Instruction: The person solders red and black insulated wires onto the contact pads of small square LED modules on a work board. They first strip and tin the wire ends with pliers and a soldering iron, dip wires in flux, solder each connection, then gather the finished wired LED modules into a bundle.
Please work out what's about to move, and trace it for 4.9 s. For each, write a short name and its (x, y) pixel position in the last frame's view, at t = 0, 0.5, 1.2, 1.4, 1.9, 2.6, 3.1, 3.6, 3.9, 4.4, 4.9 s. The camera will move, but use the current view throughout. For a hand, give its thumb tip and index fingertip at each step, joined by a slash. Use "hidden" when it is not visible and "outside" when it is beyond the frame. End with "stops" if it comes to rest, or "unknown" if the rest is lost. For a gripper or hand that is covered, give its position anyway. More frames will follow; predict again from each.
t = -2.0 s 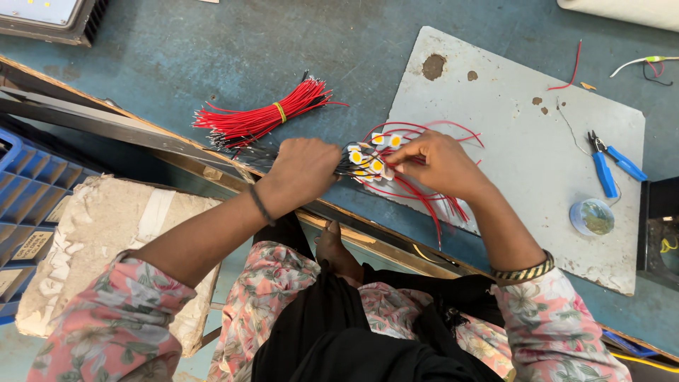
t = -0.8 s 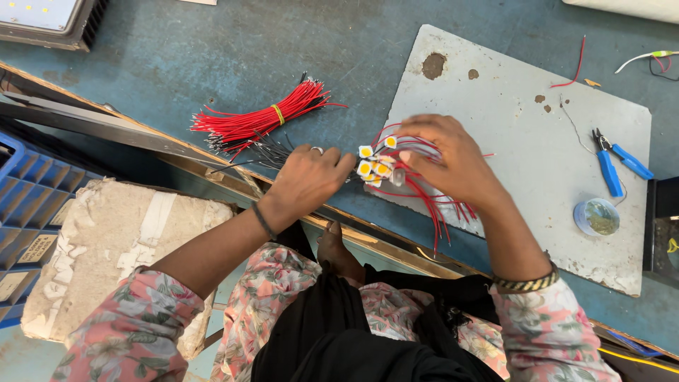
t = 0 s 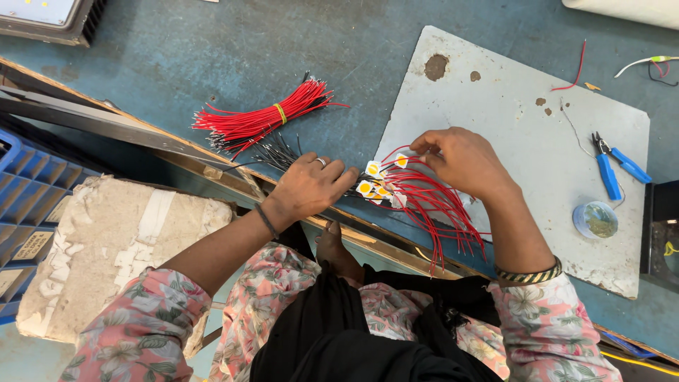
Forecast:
left hand: (342, 186)/(351, 171) (341, 183)/(348, 170) (343, 174)/(348, 165) (340, 177)/(345, 168) (338, 182)/(345, 167) (351, 183)/(338, 175) (359, 192)/(344, 176) (358, 195)/(339, 178) (358, 196)/(341, 178) (360, 201)/(347, 181) (355, 203)/(344, 180)
right hand: (427, 159)/(417, 150) (405, 167)/(394, 163) (412, 210)/(425, 183) (416, 185)/(418, 173) (410, 198)/(419, 193) (408, 174)/(409, 172) (396, 213)/(413, 205) (406, 192)/(406, 185) (401, 189)/(401, 182) (400, 199)/(409, 194) (418, 205)/(424, 203)

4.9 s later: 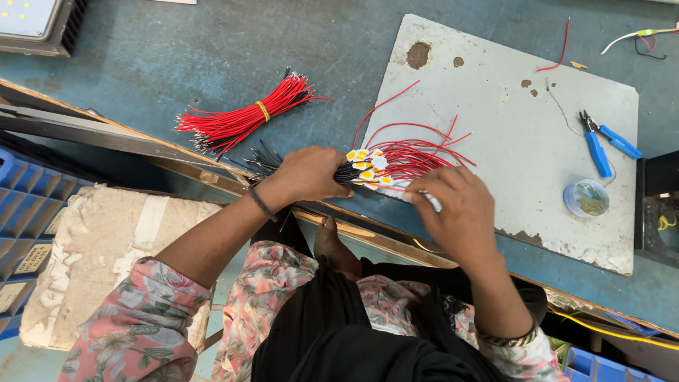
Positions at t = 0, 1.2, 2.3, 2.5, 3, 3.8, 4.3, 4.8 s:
bunch of LED modules with red and black wires: (369, 168) (372, 168) (375, 180) (376, 176) (386, 179) (425, 204) (458, 282) (455, 285)
left hand: (348, 197)/(336, 175) (356, 191)/(335, 176) (333, 177)/(341, 161) (336, 169)/(338, 158) (348, 195)/(337, 178) (374, 217)/(371, 176) (383, 264)/(403, 215) (374, 284)/(401, 238)
right hand: (409, 194)/(415, 192) (407, 188)/(415, 182) (389, 175)/(383, 136) (376, 203)/(384, 130) (410, 183)/(412, 164) (456, 208)/(462, 190) (497, 296)/(496, 268) (476, 289)/(487, 274)

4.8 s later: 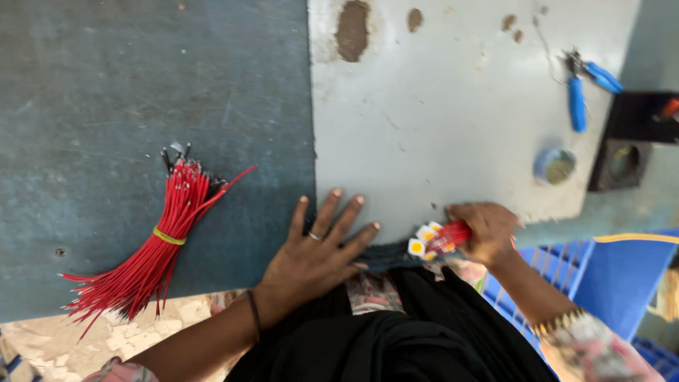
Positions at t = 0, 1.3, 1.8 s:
bunch of LED modules with red and black wires: (430, 242) (416, 219) (414, 203)
left hand: (360, 271)/(375, 225) (376, 242)/(378, 218) (253, 212)/(247, 206)
right hand: (445, 222)/(454, 212) (453, 195)/(453, 193) (448, 186)/(450, 177)

